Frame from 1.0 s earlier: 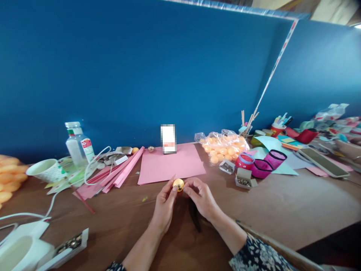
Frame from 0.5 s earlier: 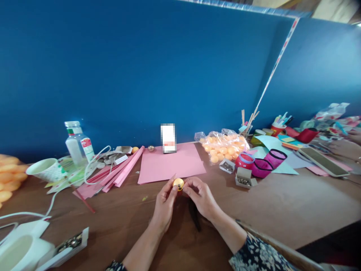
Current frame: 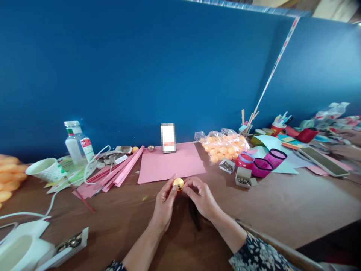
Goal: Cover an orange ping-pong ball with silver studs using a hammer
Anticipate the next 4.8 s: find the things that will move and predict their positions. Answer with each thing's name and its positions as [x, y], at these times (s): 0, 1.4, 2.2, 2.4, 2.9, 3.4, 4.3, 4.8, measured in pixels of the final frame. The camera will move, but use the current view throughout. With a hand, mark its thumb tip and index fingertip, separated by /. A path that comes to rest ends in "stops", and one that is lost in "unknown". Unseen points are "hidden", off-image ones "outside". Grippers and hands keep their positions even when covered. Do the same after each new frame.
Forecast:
right hand: [185, 188]/[185, 191] [185, 188]/[186, 190] [185, 187]/[185, 188] [182, 192]/[182, 185] stops

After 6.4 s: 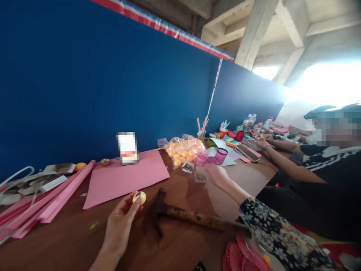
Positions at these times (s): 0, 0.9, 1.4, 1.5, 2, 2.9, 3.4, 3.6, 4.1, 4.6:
small cardboard box of silver studs: [201, 175] [173, 169] [138, 176] [139, 175] [138, 175] [136, 177] [135, 175] [138, 170] [148, 164] [149, 163]
right hand: [206, 173]/[206, 174] [178, 166]/[181, 168] [147, 174]/[143, 172] [147, 174]/[144, 172] [146, 172]/[149, 177] [145, 175]/[142, 176] [143, 173]/[143, 172] [144, 170]/[144, 168] [152, 164]/[153, 166] [149, 176]/[146, 175]

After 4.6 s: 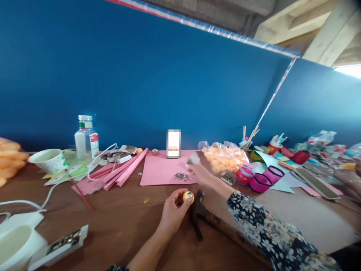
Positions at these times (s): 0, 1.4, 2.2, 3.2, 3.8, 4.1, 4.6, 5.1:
orange ping-pong ball with studs: [188, 197] [188, 197] [182, 191] stops
left hand: [191, 197]/[188, 191] [190, 197]/[188, 189] [186, 194]/[182, 183] [183, 192]/[178, 180] [184, 193]/[178, 180] [184, 193]/[179, 181] [183, 192]/[182, 181] [181, 191]/[179, 179]
right hand: [191, 174]/[189, 172] [187, 181]/[185, 182] [191, 181]/[190, 182] [189, 191]/[188, 192] stops

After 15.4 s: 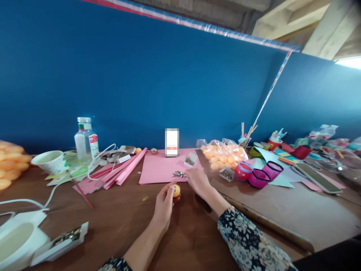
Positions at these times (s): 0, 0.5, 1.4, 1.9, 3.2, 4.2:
right hand: [187, 177]/[185, 178] [187, 176]/[185, 176] [186, 184]/[184, 185] [183, 186]/[183, 188] [183, 187]/[182, 190] [183, 186]/[183, 191]

